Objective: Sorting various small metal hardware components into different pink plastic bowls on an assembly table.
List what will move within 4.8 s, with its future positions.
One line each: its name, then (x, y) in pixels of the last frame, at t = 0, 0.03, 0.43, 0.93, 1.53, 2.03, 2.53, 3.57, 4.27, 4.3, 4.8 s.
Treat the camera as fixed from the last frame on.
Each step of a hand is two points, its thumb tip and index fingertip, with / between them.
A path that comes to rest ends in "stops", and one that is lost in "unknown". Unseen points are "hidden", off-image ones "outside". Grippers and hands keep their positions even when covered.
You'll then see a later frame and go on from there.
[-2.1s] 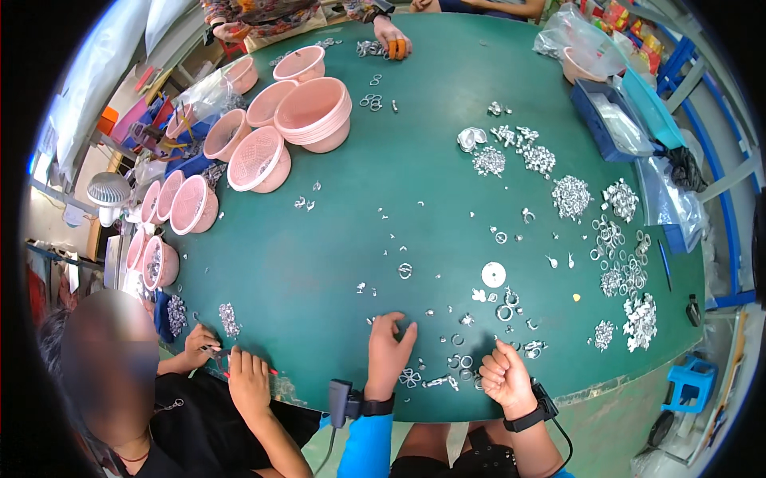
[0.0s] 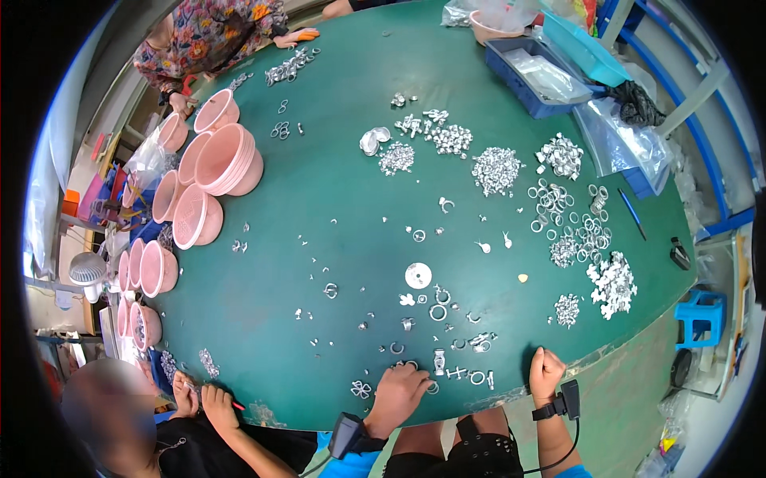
handful of small silver pieces: hidden hidden hidden (421, 346) hidden hidden (417, 374) (447, 390) (391, 429) (387, 430) (346, 418)
left hand: (428, 385)/(423, 376) (427, 385)/(423, 378) (429, 338)/(424, 347) (418, 339)/(420, 337) (443, 351)/(438, 348) (437, 359)/(437, 329) (399, 356)/(425, 352) (436, 374)/(455, 374) (389, 412)/(392, 410) (387, 417)/(390, 406) (349, 410)/(351, 395)
right hand: (540, 349)/(541, 365) (540, 349)/(541, 365) (540, 349)/(541, 365) (538, 351)/(539, 367) (536, 352)/(538, 369) (457, 306)/(462, 302) (477, 313)/(471, 310) (477, 374)/(478, 370) (457, 388)/(447, 389) (460, 397)/(450, 399) (463, 370)/(451, 376)

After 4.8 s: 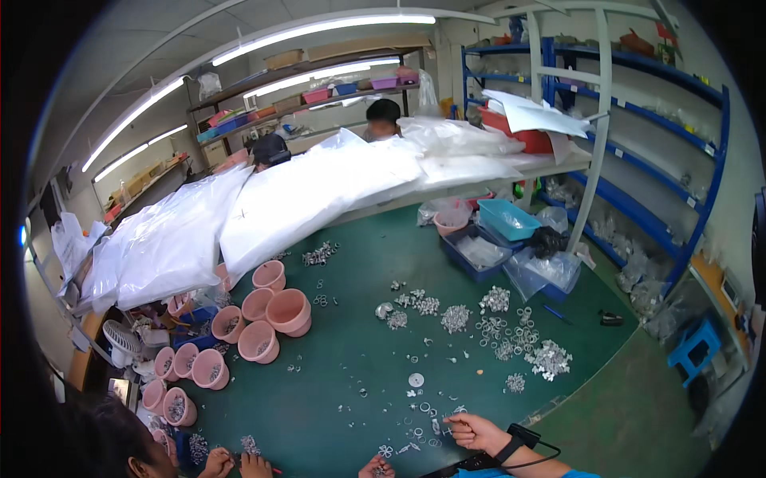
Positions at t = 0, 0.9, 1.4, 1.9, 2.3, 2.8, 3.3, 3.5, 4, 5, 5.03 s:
handful of small silver pieces: (378, 472) (391, 460) (449, 428) (498, 393) (497, 379) (496, 363) hidden hidden hidden hidden hidden
handful of small silver fittings: hidden (512, 419) (531, 403) (546, 388) (539, 395) (557, 390) hidden hidden hidden hidden hidden
left hand: (382, 463)/(382, 455) (383, 450)/(389, 451) (460, 415)/(465, 415) (489, 384)/(499, 382) (490, 389)/(494, 399) (479, 358)/(488, 359) (495, 391)/(509, 386) (497, 396)/(511, 388) (478, 418)/(484, 431) (417, 435)/(423, 441) (414, 431)/(419, 439)
right hand: (453, 418)/(447, 422) (515, 404)/(508, 406) (563, 375)/(569, 392) (563, 365)/(547, 368) (552, 372)/(535, 379) (565, 373)/(551, 379) (530, 379)/(518, 385) (518, 394)/(508, 398) (530, 376)/(525, 389) (523, 387)/(519, 396) (524, 387)/(520, 395)

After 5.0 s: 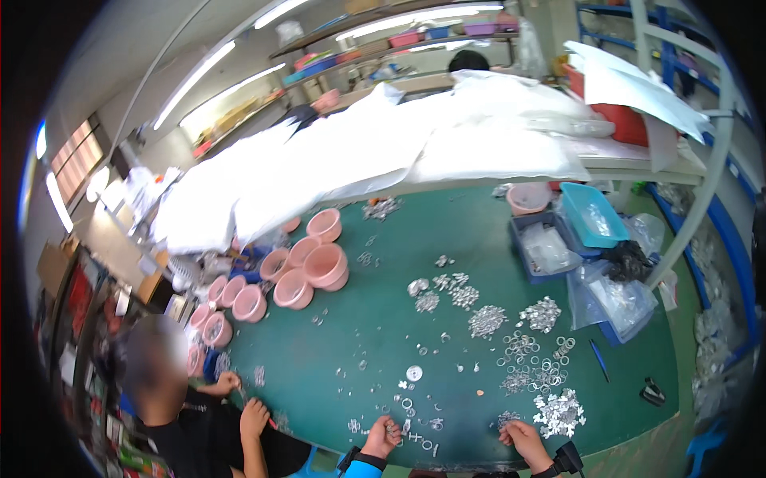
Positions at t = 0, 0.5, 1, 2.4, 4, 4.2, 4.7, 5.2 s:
left hand: (389, 416)/(388, 426) (383, 323)/(385, 328) (418, 310)/(422, 307) (348, 458)/(345, 456) (319, 435)/(312, 434) unknown
right hand: (508, 425)/(500, 432) (512, 468)/(506, 465) outside (430, 444)/(435, 440) (450, 355)/(450, 351) (461, 331)/(462, 332) (466, 328)/(465, 329) (471, 324)/(472, 322)

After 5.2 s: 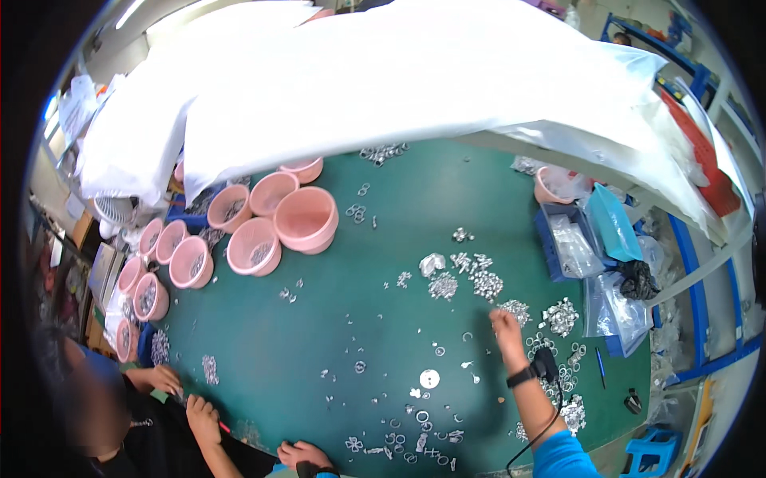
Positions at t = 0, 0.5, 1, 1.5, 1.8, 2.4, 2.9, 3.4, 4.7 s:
flat silver flower-shaped piece: (415, 393) (415, 393) (424, 390) (471, 450) (553, 429) hidden hidden hidden hidden
right hand: (491, 319)/(490, 315) (443, 391)/(442, 383) (427, 394)/(425, 391) (474, 448)/(467, 443) (553, 432)/(550, 428) (440, 448)/(441, 443) (447, 440)/(452, 428) (439, 450)/(441, 439) (426, 429)/(419, 429)

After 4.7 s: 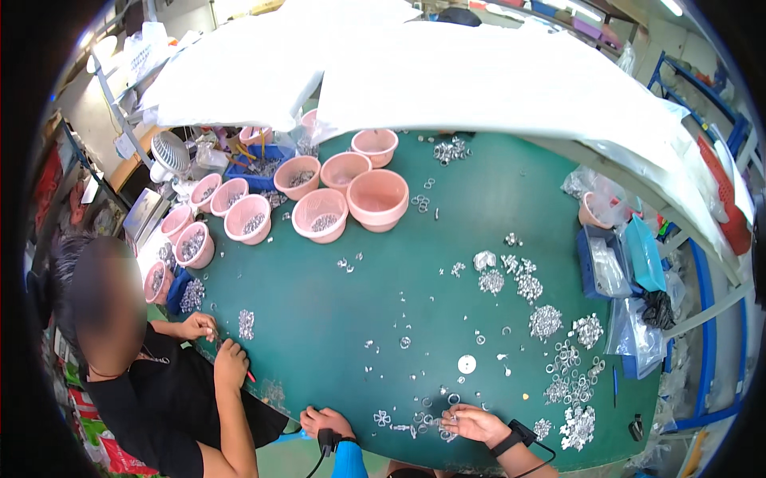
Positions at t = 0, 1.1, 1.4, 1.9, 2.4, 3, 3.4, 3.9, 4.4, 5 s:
left hand: (319, 412)/(309, 409) (317, 414)/(306, 411) (317, 411)/(308, 407) (314, 409)/(305, 405) (316, 410)/(307, 406) (316, 412)/(307, 410) (319, 411)/(308, 406) (316, 415)/(307, 411) (424, 414)/(423, 406) (434, 407)/(430, 394)
right hand: (455, 412)/(448, 411) (473, 369)/(467, 372) (488, 404)/(491, 398) (483, 401)/(486, 390) (505, 374)/(507, 364) (480, 350)/(484, 341) (483, 368)/(486, 368) (462, 430)/(460, 429) (509, 433)/(510, 433) (507, 453)/(509, 448)

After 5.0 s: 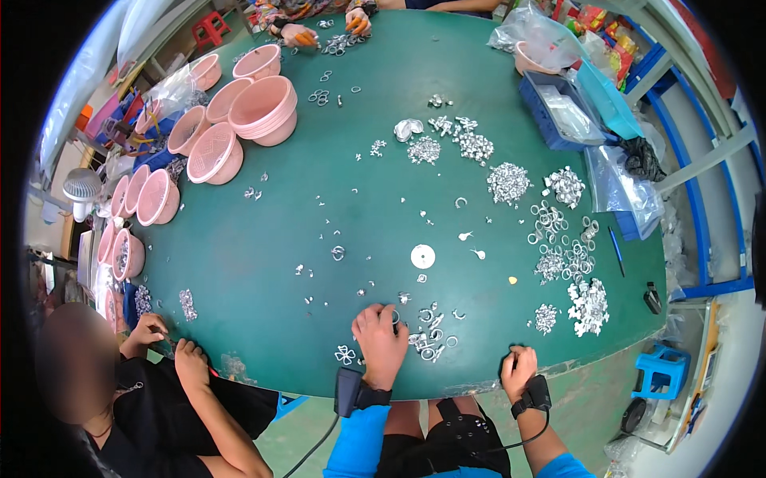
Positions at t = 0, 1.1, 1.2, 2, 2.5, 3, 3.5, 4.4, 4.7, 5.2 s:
bunch of elongated silver pieces: hidden hidden hidden hidden hidden (446, 340) (418, 306) (376, 255) (352, 189) (289, 148)
left hand: (402, 325)/(391, 310) (415, 353)/(416, 337) (414, 355)/(415, 339) (378, 384)/(373, 376) (392, 368)/(386, 361) (395, 378)/(411, 372) (409, 363)/(412, 387) (283, 333)/(286, 341) (288, 338)/(290, 346) (287, 338)/(287, 346)
right hand: (512, 355)/(513, 349) (512, 356)/(511, 350) (513, 356)/(512, 350) (440, 364)/(443, 354) (449, 337)/(456, 329) (444, 349)/(447, 344) (436, 361)/(428, 353) (391, 234)/(379, 238) (356, 177)/(347, 181) (395, 199)/(390, 197)

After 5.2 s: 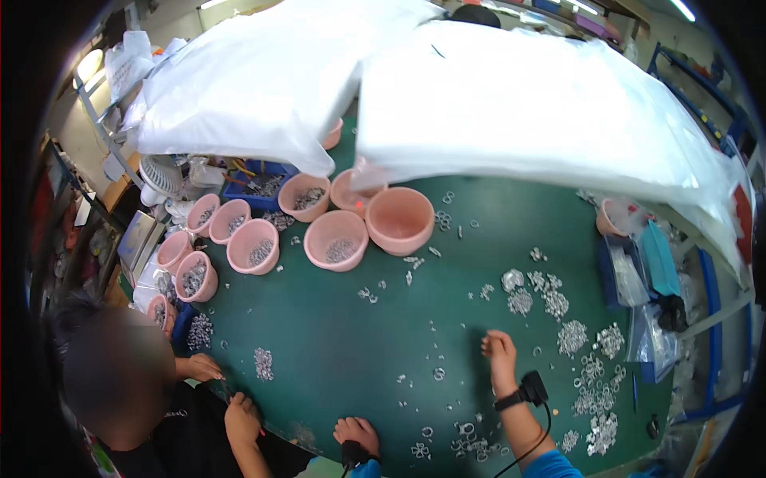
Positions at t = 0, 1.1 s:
right hand: (493, 337)/(488, 334) (460, 419)/(462, 409)

